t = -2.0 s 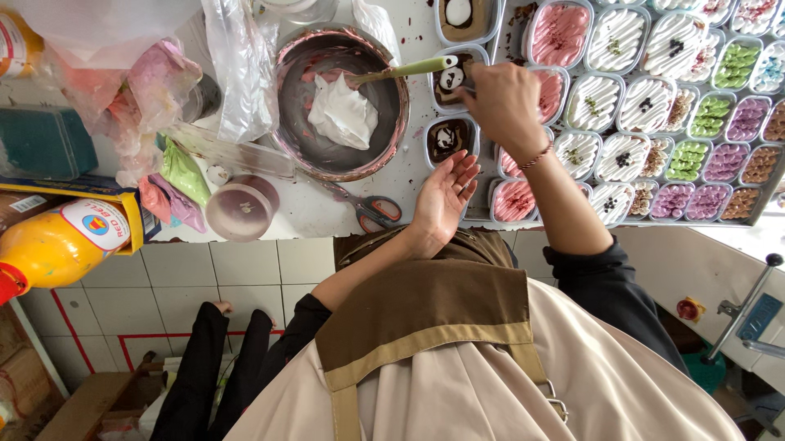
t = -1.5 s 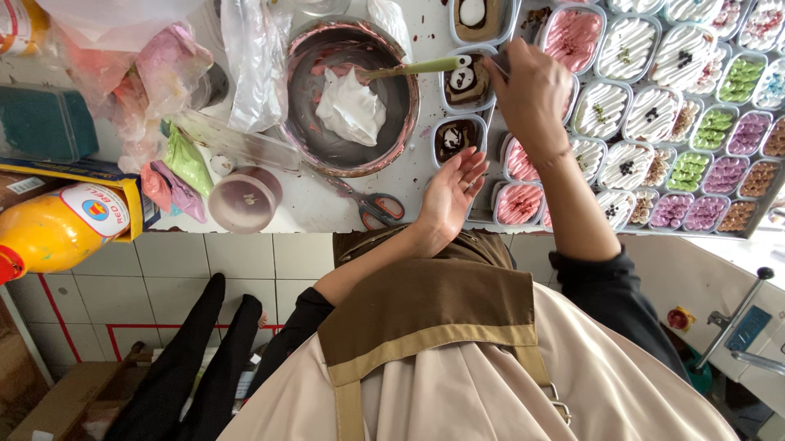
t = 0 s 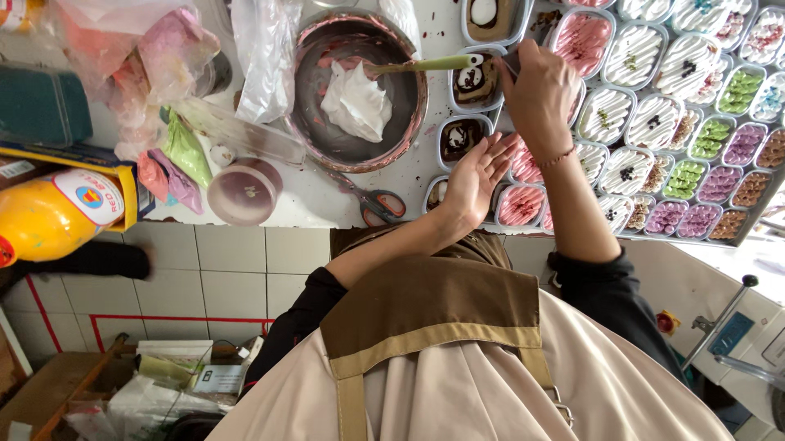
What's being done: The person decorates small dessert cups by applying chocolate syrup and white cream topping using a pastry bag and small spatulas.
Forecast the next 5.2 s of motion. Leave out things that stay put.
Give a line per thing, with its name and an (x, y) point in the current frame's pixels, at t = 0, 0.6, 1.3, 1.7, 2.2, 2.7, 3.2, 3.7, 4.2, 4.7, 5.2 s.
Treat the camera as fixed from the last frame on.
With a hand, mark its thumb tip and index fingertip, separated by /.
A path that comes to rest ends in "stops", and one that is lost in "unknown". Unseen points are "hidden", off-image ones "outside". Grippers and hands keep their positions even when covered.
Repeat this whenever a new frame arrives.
chocolate piping bag: (512, 61) (512, 59) (535, 114) (531, 119) (532, 120) (518, 63) (512, 65) (507, 87) (513, 92) (535, 116) (532, 123)
left hand: (482, 140)/(502, 135) (479, 144)/(499, 138) (502, 98)/(517, 82) (499, 98)/(514, 95) (499, 98)/(515, 95) (492, 146)/(509, 140) (490, 145)/(506, 141) (488, 146)/(504, 141) (487, 142)/(505, 135) (500, 95)/(521, 80) (501, 98)/(515, 96)
right hand: (497, 59)/(518, 67) (496, 56)/(522, 68) (522, 98)/(524, 107) (516, 101)/(519, 109) (516, 103)/(522, 110) (501, 60)/(523, 64) (496, 62)/(520, 69) (490, 86)/(514, 95) (500, 89)/(518, 96) (520, 99)/(527, 102) (518, 105)/(524, 108)

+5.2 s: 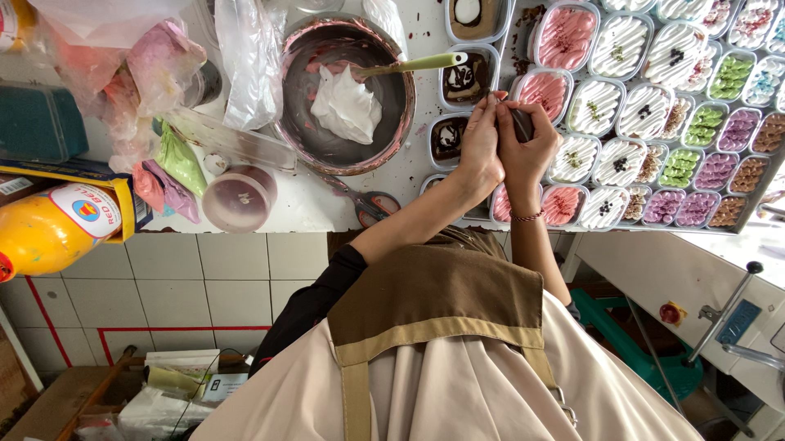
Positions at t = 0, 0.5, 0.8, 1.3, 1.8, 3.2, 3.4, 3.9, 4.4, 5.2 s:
chocolate piping bag: (520, 123) (507, 88) (501, 80) (572, 66) outside outside outside (554, 42) (544, 42) outside
left hand: (488, 98)/(502, 96) (468, 147)/(493, 143) (462, 145)/(484, 139) (462, 145)/(481, 140) (454, 144)/(468, 136) (454, 143)/(470, 134) (460, 135)/(477, 125) (512, 16)/outside (504, 16)/(522, 8) (456, 123)/(470, 111)
right hand: (503, 105)/(510, 108) (492, 85)/(506, 90) (483, 81)/(506, 88) (546, 55)/(546, 52) outside outside outside (541, 18)/(543, 28) (529, 22)/(533, 29) outside

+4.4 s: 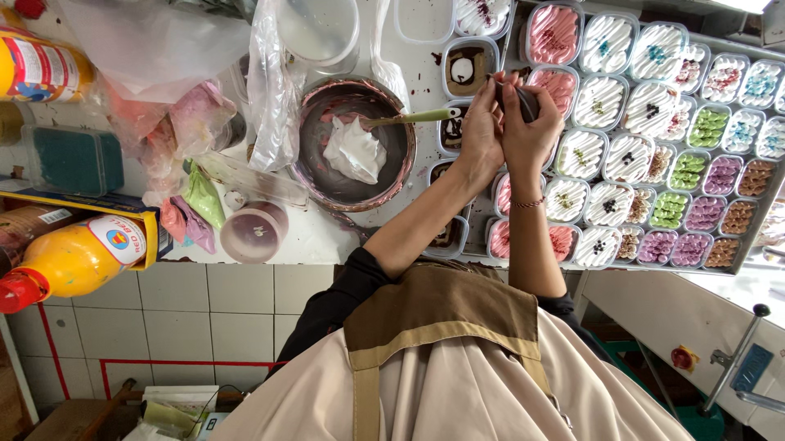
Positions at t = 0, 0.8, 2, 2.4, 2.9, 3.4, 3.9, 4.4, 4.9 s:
chocolate piping bag: (525, 102) (472, 49) (483, 74) (532, 79) (527, 95) (518, 73) (504, 49) (500, 59) (485, 72)
left hand: (490, 81)/(505, 74) (449, 169)/(462, 159) (451, 174)/(466, 164) (497, 95)/(514, 79) (488, 74)/(510, 63) (467, 74)/(514, 74) (466, 146)/(486, 141) stops
right hand: (510, 86)/(515, 92) (452, 49)/(474, 55) (469, 79)/(490, 84) (512, 64)/(522, 72) (510, 77)/(514, 81) (505, 59)/(515, 68) (490, 47)/(514, 53) (487, 60)/(511, 68) (471, 75)/(494, 79)

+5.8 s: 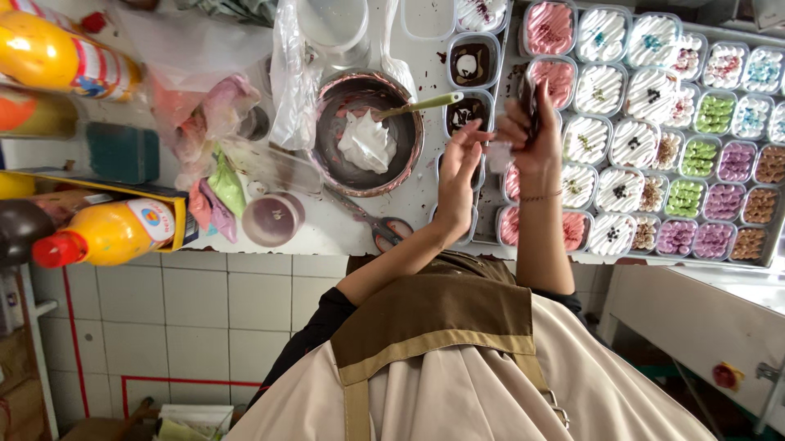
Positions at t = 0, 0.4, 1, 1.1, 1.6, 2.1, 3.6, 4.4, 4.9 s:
chocolate piping bag: (527, 104) (474, 242) (365, 294) (344, 301) (337, 265) (358, 250) (416, 262) stops
left hand: (475, 147)/(481, 128) (467, 208)/(468, 183) (356, 251)/(358, 240) (345, 251)/(344, 239) (334, 239)/(328, 233) (322, 220)/(321, 212) (366, 217)/(347, 209) (396, 199)/(385, 187) (391, 196)/(380, 181)
right hand: (545, 84)/(520, 94) (498, 168)/(456, 190) (388, 229)/(374, 225) (380, 242)/(373, 233) (377, 239)/(374, 231) (391, 239)/(389, 232) (390, 234)/(389, 226) (403, 211)/(402, 205) (401, 212)/(400, 206)

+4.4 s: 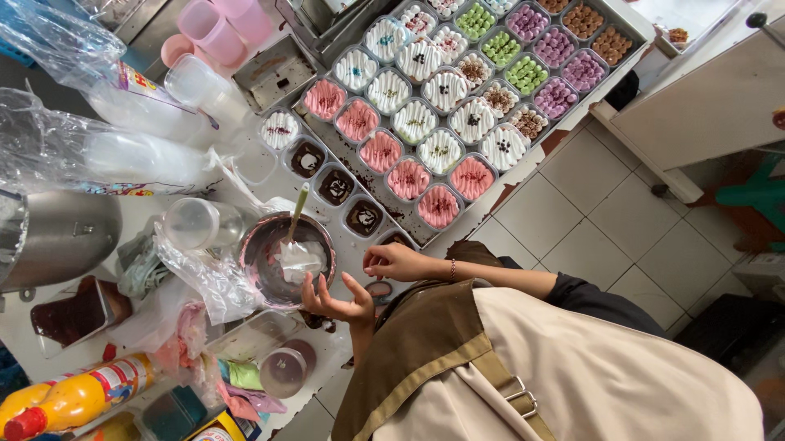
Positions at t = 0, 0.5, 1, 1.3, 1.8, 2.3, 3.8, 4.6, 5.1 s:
left hand: (341, 274)/(319, 276) (336, 275)/(314, 276) (336, 276)/(315, 277) (337, 275)/(315, 276) (337, 273)/(317, 274) (336, 274)/(316, 276) (327, 310)/(308, 318) (345, 283)/(325, 284) (347, 264)/(330, 263)
right hand: (369, 271)/(367, 267) (368, 273)/(367, 269) (368, 273)/(367, 269) (368, 273)/(366, 269) (368, 274)/(367, 270) (367, 274)/(366, 269) (352, 183)/(346, 186) (373, 184)/(366, 184) (386, 173)/(380, 174)

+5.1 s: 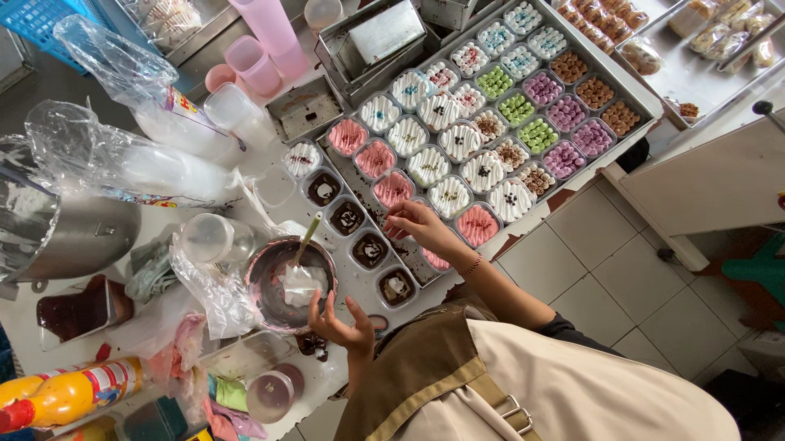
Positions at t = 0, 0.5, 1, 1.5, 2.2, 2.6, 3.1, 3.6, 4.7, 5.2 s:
clear square plastic lid: (275, 186) (275, 186) (275, 186) (275, 186) (259, 181) (193, 164) (48, 127) (53, 149) hidden hidden
clear plastic sleeve of stacked lids: (153, 169) (153, 169) (153, 169) (153, 169) (153, 169) (153, 169) (142, 164) (134, 172) (161, 178) (145, 229)
left hand: (345, 297)/(329, 293) (337, 300)/(321, 298) (310, 345)/(290, 351) (295, 344)/(276, 351) (241, 312)/(212, 320) (12, 175)/outside (60, 158)/(36, 155) (96, 179)/(2, 151) (121, 173)/(70, 157) (160, 279)/(123, 281)
right hand: (394, 216)/(389, 217) (388, 221)/(383, 221) (310, 168)/(307, 163) (243, 101)/(240, 80) (278, 201)/(227, 174) (112, 78)/(109, 72) (58, 126)/(53, 90) (58, 145)/(44, 110) (160, 148)/(154, 139) (265, 180)/(271, 171)

